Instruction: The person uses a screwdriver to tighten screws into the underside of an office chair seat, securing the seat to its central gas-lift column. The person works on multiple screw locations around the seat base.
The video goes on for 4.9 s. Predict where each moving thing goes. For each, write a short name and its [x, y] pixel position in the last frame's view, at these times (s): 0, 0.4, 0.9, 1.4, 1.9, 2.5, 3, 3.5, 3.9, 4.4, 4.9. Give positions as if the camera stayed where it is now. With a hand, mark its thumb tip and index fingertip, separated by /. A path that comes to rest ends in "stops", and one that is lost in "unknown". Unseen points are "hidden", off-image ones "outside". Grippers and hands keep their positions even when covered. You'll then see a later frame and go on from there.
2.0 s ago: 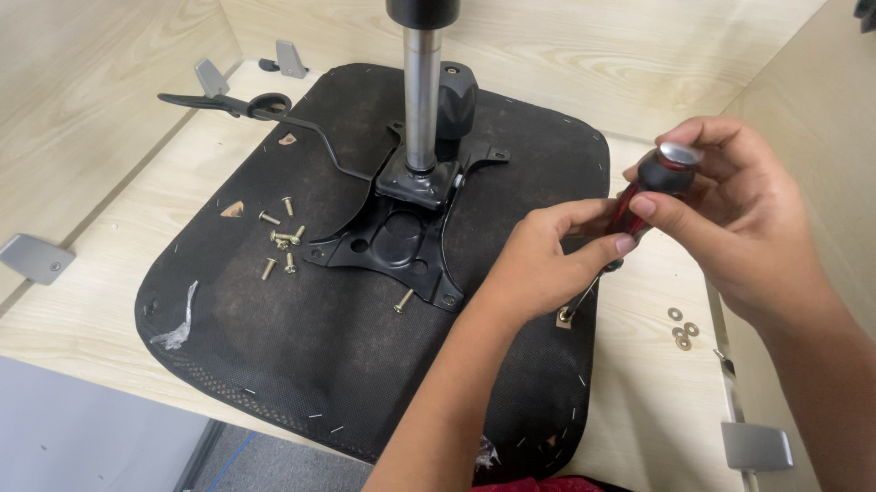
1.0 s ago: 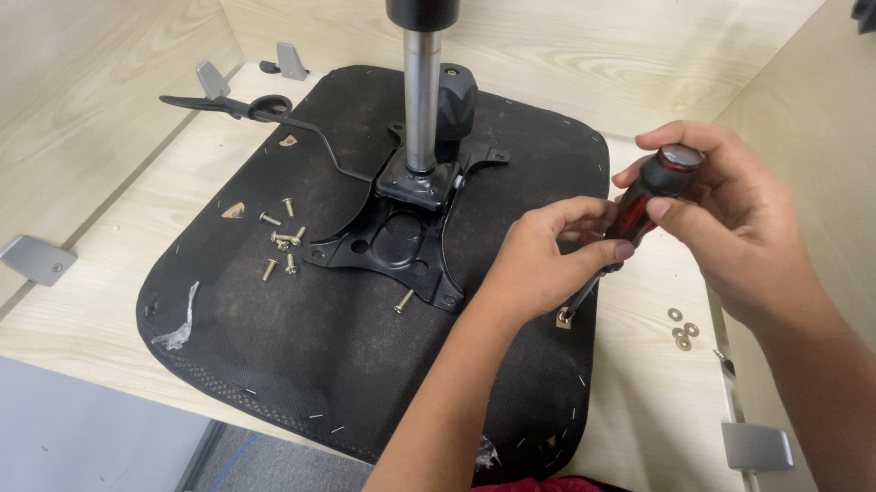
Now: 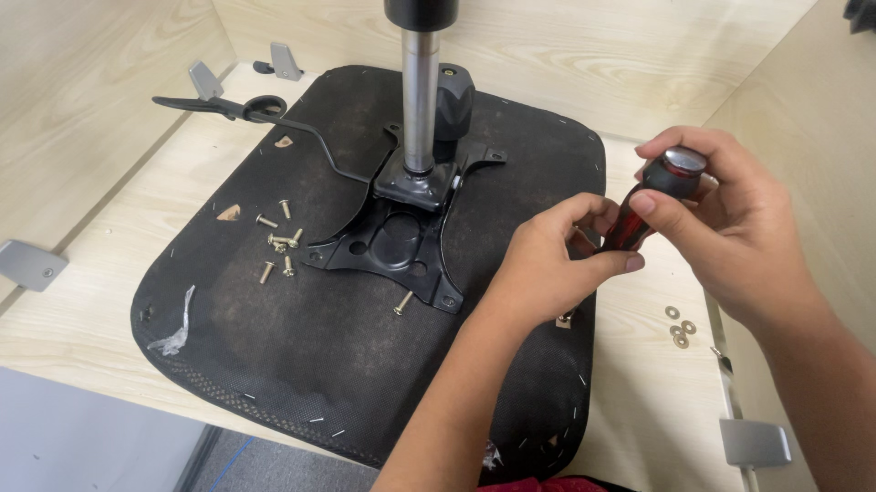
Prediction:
left hand: [640, 266]/[619, 229] [636, 256]/[610, 225] [625, 243]/[621, 211] [639, 244]/[625, 198] [645, 253]/[630, 209] [631, 245]/[623, 203] [644, 246]/[630, 187] [658, 250]/[618, 209] [652, 238]/[641, 191] [643, 240]/[633, 206] [640, 257]/[633, 211]
right hand: [640, 205]/[645, 160] [647, 204]/[649, 146] [643, 211]/[657, 141] [637, 212]/[640, 157] [639, 203]/[642, 158] [641, 211]/[646, 160] [637, 213]/[634, 148] [653, 197]/[640, 159] [651, 200]/[650, 146] [653, 196]/[654, 148] [652, 208]/[653, 158]

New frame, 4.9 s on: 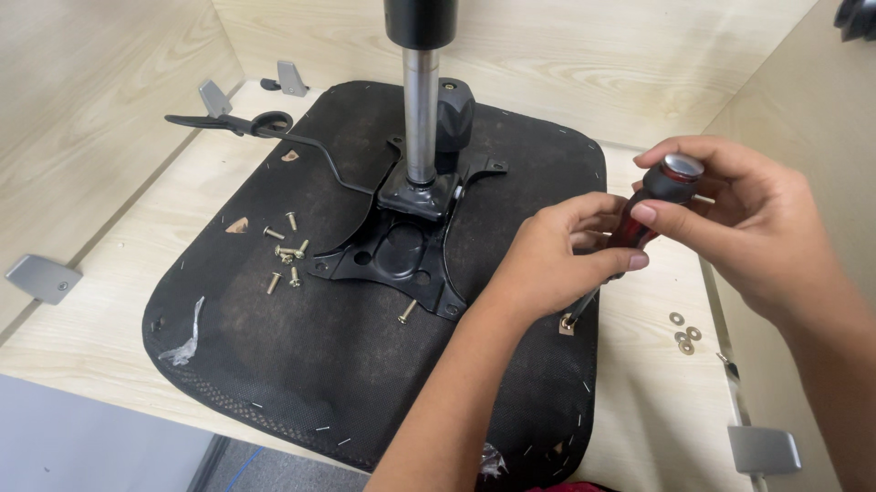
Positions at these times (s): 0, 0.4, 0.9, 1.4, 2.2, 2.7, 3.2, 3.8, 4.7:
left hand: [639, 263]/[631, 219] [643, 249]/[634, 216] [645, 258]/[627, 220] [642, 261]/[627, 219] [636, 258]/[622, 223] [639, 263]/[615, 229] [633, 261]/[616, 227] [635, 269]/[609, 227] [636, 269]/[620, 224]
right hand: [648, 216]/[647, 167] [656, 201]/[659, 161] [648, 212]/[650, 156] [654, 207]/[664, 162] [646, 214]/[645, 149] [640, 215]/[637, 163] [637, 218]/[633, 169] [629, 225]/[619, 175] [645, 214]/[649, 166]

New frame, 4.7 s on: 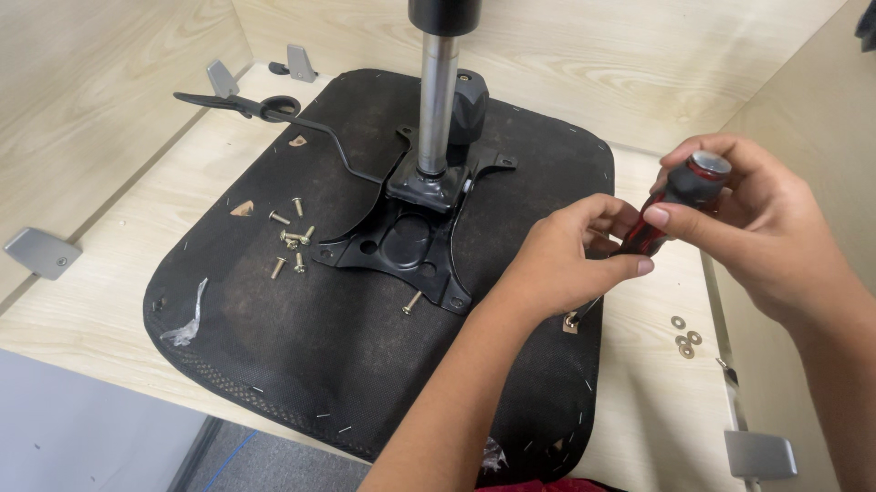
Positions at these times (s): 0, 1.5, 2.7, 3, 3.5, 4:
left hand: [650, 268]/[635, 224] [652, 258]/[638, 221] [652, 250]/[641, 212] [656, 251]/[642, 211] [667, 273]/[640, 219] [656, 263]/[652, 223]
right hand: [664, 214]/[671, 166] [672, 211]/[662, 167] [675, 208]/[670, 159] [667, 214]/[656, 164] [668, 219]/[675, 164] [669, 224]/[661, 181]

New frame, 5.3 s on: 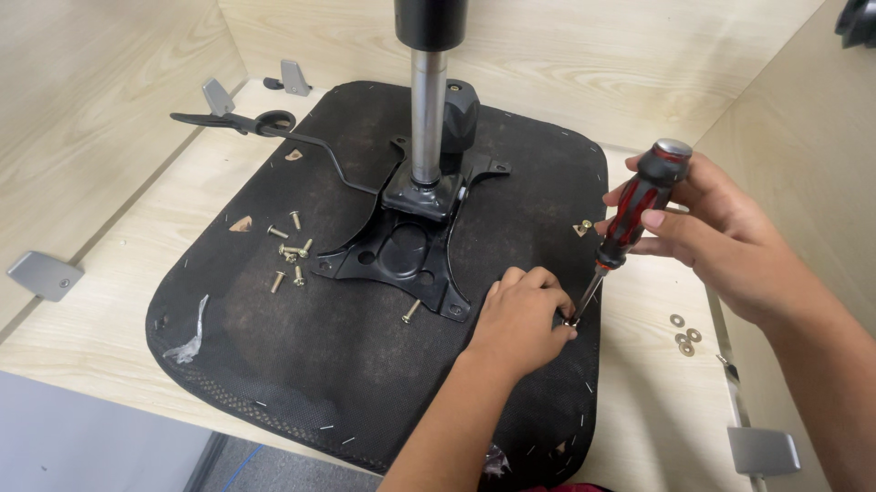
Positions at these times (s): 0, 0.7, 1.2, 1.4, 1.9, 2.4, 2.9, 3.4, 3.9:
red and black screwdriver: [624, 230] [651, 229] [657, 228] [665, 227] [685, 198] [700, 145] [690, 143] [678, 153] [674, 154]
brass screw: [572, 323] [551, 308] [535, 297] [529, 293] [527, 291] hidden hidden hidden hidden
left hand: [574, 338]/[570, 320] [575, 313]/[553, 309] [525, 288]/[508, 301] [527, 295]/[507, 292] [530, 302]/[517, 276] [564, 306]/[556, 259] [576, 321]/[564, 263] stops
right hand: [653, 214]/[633, 164] [680, 199]/[658, 157] [696, 192]/[685, 126] [705, 178]/[687, 132] [714, 151]/[726, 125] [721, 111]/[770, 76] [710, 112]/[759, 79] [693, 126]/[739, 92] [684, 130]/[730, 97]

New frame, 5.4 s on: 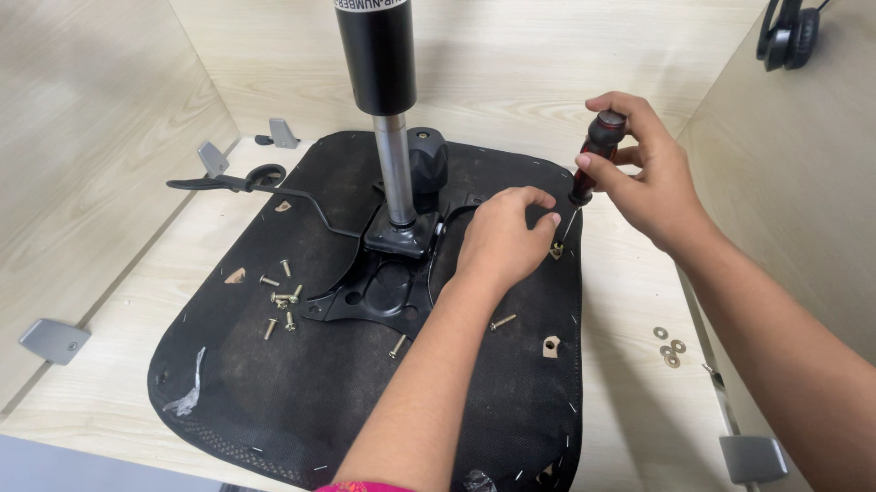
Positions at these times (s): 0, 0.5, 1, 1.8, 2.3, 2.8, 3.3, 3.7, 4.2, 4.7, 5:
red and black screwdriver: [587, 179] [587, 176] [586, 181] [584, 175] [577, 181] stops
left hand: [553, 218]/[549, 204] [567, 212]/[568, 194] [580, 220]/[584, 205] [584, 220]/[599, 194] [585, 225]/[599, 193] [576, 217]/[581, 206] [576, 203]/[573, 184] [583, 201]/[571, 175] [570, 201]/[565, 180] [566, 212]/[561, 185] [566, 205]/[558, 180]
right hand: [583, 164]/[595, 109] [591, 162]/[609, 104] [577, 162]/[598, 118] [601, 165]/[600, 109] [574, 168]/[597, 123] [572, 172]/[601, 134] [557, 188]/[577, 156] [564, 180]/[569, 146] [577, 177]/[579, 137] [571, 179]/[589, 137] [563, 183]/[573, 140]

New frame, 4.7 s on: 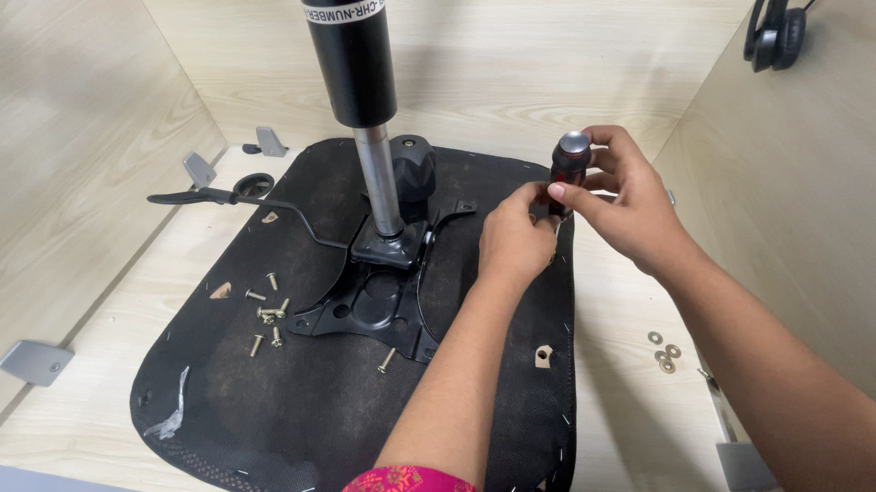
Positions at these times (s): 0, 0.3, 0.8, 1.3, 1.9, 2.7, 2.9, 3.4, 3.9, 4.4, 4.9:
red and black screwdriver: [561, 191] [558, 191] [565, 188] [577, 190] [577, 189] [577, 186] [573, 192] [582, 190] [588, 185] [608, 184] [627, 184]
left hand: [554, 220]/[548, 192] [553, 213]/[545, 188] [554, 224]/[557, 198] [570, 221]/[561, 212] [574, 221]/[569, 207] [572, 208]/[566, 203] [580, 216]/[566, 204] [557, 253]/[556, 224] [531, 272]/[528, 240] [543, 274]/[550, 245] [550, 256]/[547, 251]
right hand: [556, 188]/[574, 144] [548, 192]/[558, 148] [575, 171]/[572, 135] [555, 185]/[580, 158] [564, 173]/[584, 149] [553, 189]/[576, 156] [555, 189]/[581, 156] [562, 181]/[579, 162] [590, 197]/[594, 152] [618, 191]/[618, 146] [641, 185]/[649, 143]

